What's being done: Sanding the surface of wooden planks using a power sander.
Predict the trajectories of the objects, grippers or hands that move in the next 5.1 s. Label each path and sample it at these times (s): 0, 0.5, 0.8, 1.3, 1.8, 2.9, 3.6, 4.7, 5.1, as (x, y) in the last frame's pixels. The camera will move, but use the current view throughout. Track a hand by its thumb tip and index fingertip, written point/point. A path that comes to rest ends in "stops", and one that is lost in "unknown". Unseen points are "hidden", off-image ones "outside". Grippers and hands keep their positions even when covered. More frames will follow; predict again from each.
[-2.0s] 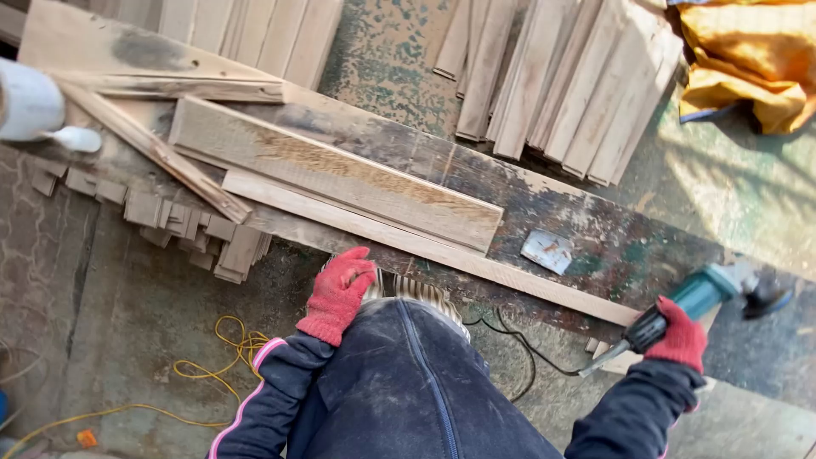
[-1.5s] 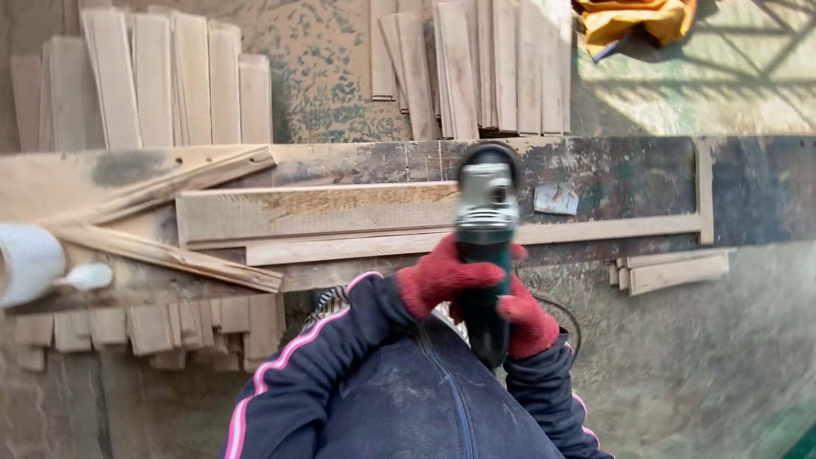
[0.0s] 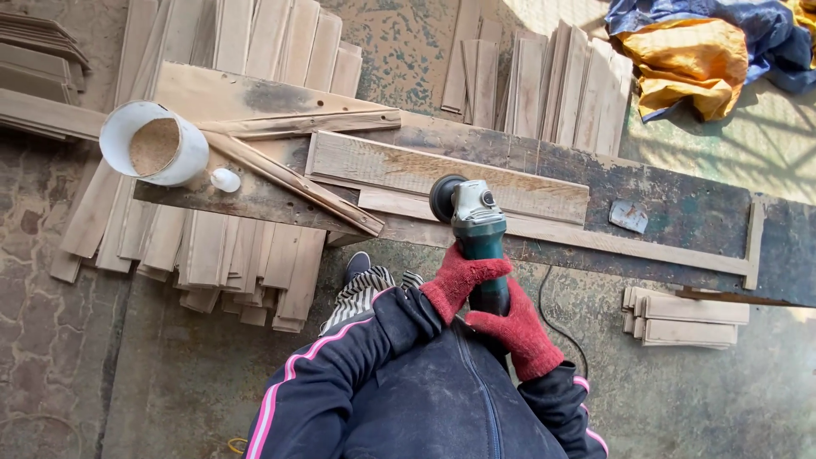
teal angle grinder sander: (481, 238) (476, 221) (476, 220) (463, 209) (434, 209) (426, 207) (463, 215) (419, 203) (397, 201)
left hand: (512, 264)/(495, 242) (504, 252)/(481, 232) (500, 254)/(479, 233) (490, 238)/(468, 222) (460, 229)/(443, 222) (452, 222)/(436, 219) (487, 232)/(469, 225) (442, 217)/(428, 214) (421, 213)/(410, 210)
right hand: (452, 320)/(478, 288) (450, 277)/(469, 267) (450, 272)/(470, 264) (438, 263)/(460, 252) (409, 264)/(435, 247) (400, 266)/(428, 249) (434, 268)/(459, 259) (397, 262)/(424, 248) (376, 262)/(402, 245)

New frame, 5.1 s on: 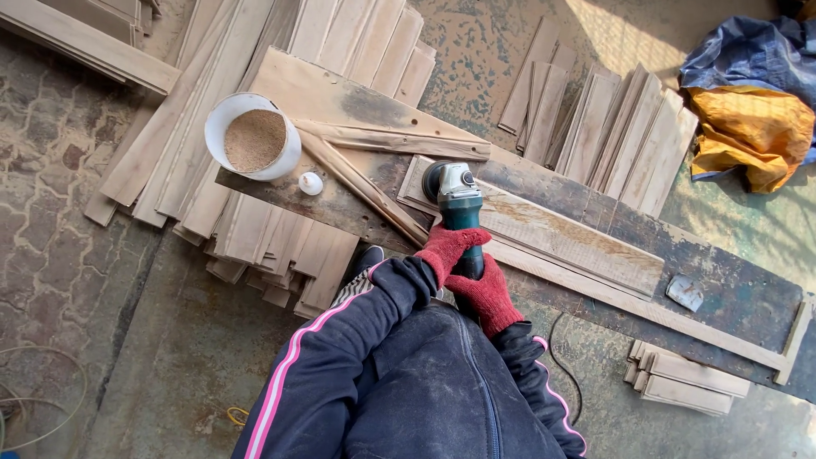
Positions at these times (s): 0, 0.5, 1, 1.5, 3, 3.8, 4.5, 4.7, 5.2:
teal angle grinder sander: (462, 218) (502, 233) (460, 215) (467, 215) (491, 225) (510, 245) (499, 248) (534, 260) (529, 256)
left hand: (483, 235)/(466, 225) (523, 255)/(503, 242) (482, 231)/(465, 223) (488, 232)/(471, 224) (516, 244)/(497, 233) (536, 248)/(517, 241) (521, 251)/(504, 248) (556, 268)/(539, 260) (557, 263)/(534, 255)
right hand: (434, 278)/(459, 264) (469, 286)/(493, 277) (437, 281)/(461, 262) (441, 278)/(464, 262) (462, 286)/(485, 273) (477, 299)/(502, 289) (472, 300)/(495, 290) (500, 304)/(520, 305) (497, 302)/(519, 298)

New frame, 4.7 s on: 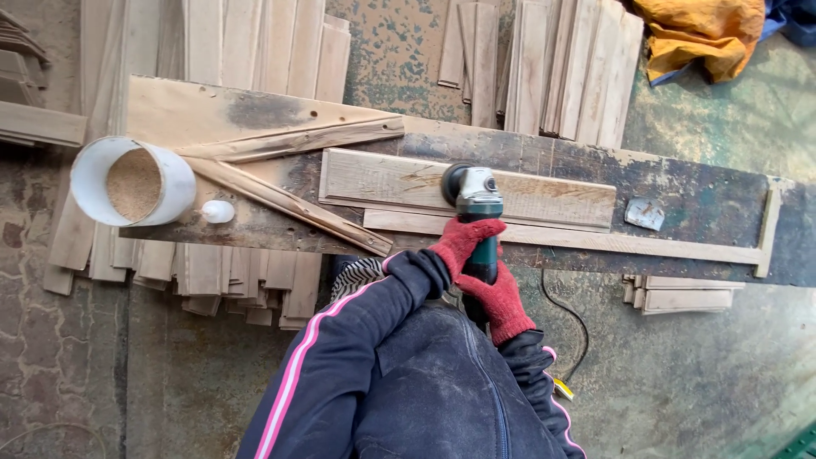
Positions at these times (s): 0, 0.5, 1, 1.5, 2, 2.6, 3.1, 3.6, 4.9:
teal angle grinder sander: (479, 223) (472, 221) (504, 227) (475, 222) (396, 217) (437, 226) (438, 230) (389, 226) (402, 213)
left hand: (501, 227)/(486, 221) (500, 222)/(481, 217) (527, 228)/(512, 223) (498, 222)/(483, 219) (422, 210)/(412, 210) (462, 224)/(451, 222) (464, 228)/(451, 225) (417, 217)/(406, 219) (426, 206)/(417, 206)
right hand: (453, 277)/(477, 272) (447, 278)/(472, 266) (469, 278)/(490, 274) (442, 281)/(467, 268) (387, 287)/(411, 262) (414, 289)/(441, 270) (417, 296)/(442, 275) (382, 297)/(408, 269) (382, 282)/(410, 260)

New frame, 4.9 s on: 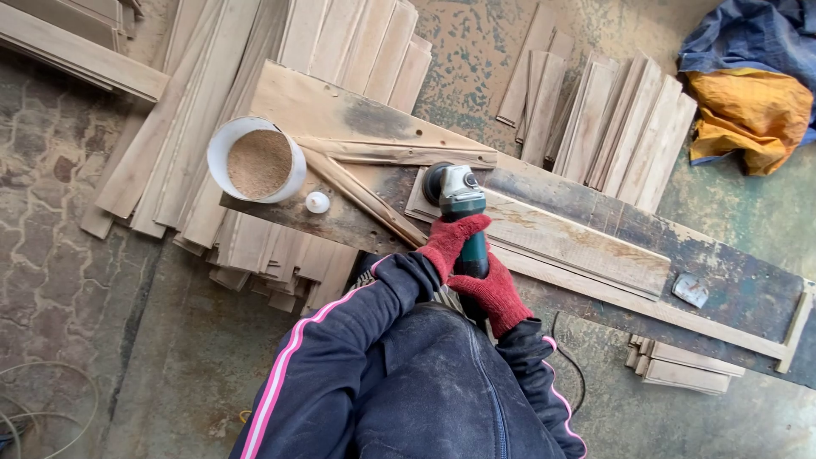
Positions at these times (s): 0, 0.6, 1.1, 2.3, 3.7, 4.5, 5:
teal angle grinder sander: (464, 221) (512, 234) (488, 224) (467, 225) (486, 249) (449, 250) (484, 251)
left hand: (489, 220)/(474, 218) (533, 238)/(513, 232) (513, 225)/(494, 221) (498, 226)/(479, 225) (507, 251)/(491, 247) (477, 246)/(459, 248) (508, 251)/(492, 244)
right hand: (437, 283)/(462, 267) (477, 292)/(501, 282) (461, 285)/(485, 270) (443, 291)/(468, 274) (457, 309)/(482, 290) (433, 321)/(455, 289) (452, 316)/(478, 298)

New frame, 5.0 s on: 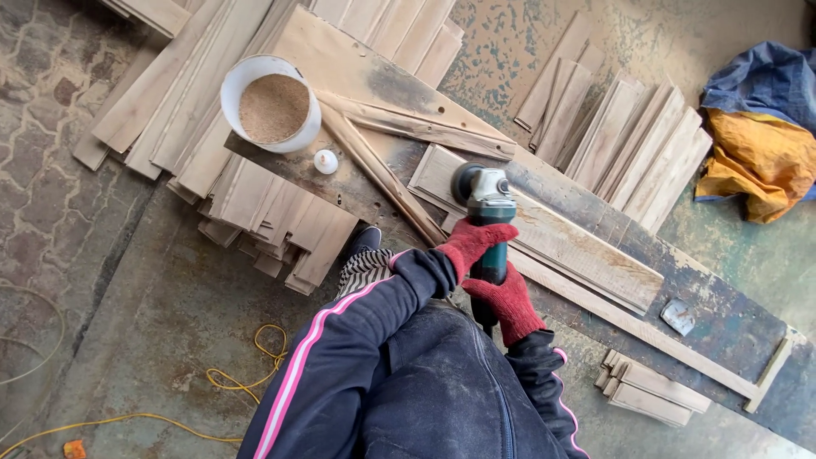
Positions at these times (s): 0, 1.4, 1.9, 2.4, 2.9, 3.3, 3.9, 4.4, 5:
teal angle grinder sander: (490, 227) (534, 239) (538, 247) (465, 211) (504, 228) (569, 266) (521, 229) (496, 214) (568, 263)
left hand: (514, 229)/(497, 223) (558, 246)/(538, 236) (564, 254)/(544, 244) (488, 213)/(469, 209) (524, 233)/(504, 225) (585, 273)/(567, 260) (540, 233)/(520, 225) (519, 219)/(496, 212) (586, 273)/(567, 258)
right hand: (450, 285)/(477, 273) (488, 287)/(510, 282) (511, 270)/(515, 285) (446, 253)/(460, 257) (481, 263)/(490, 270) (543, 286)/(544, 298) (496, 258)/(501, 266) (476, 249)/(484, 255) (540, 285)/(542, 295)

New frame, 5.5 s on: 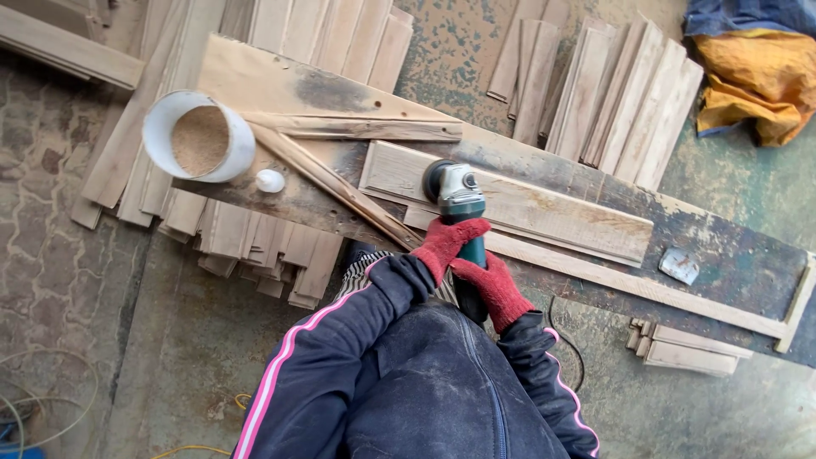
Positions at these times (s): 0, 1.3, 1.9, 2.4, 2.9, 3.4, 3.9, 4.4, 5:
teal angle grinder sander: (464, 223) (492, 236) (430, 214) (484, 232) (517, 248) (445, 213) (493, 219) (541, 237) (492, 222)
left hand: (480, 222)/(468, 218) (514, 238)/(501, 229) (453, 211)/(438, 210) (506, 233)/(492, 229) (540, 252)/(523, 242) (468, 211)/(453, 207) (516, 221)/(499, 215) (561, 241)/(542, 233) (516, 225)/(501, 219)
right hand: (440, 267)/(456, 267) (462, 269)/(477, 274) (412, 262)/(432, 257) (459, 273)/(476, 273) (486, 281)/(497, 288) (425, 260)/(441, 260) (469, 256)/(481, 264) (514, 270)/(520, 278) (465, 259)/(477, 265)

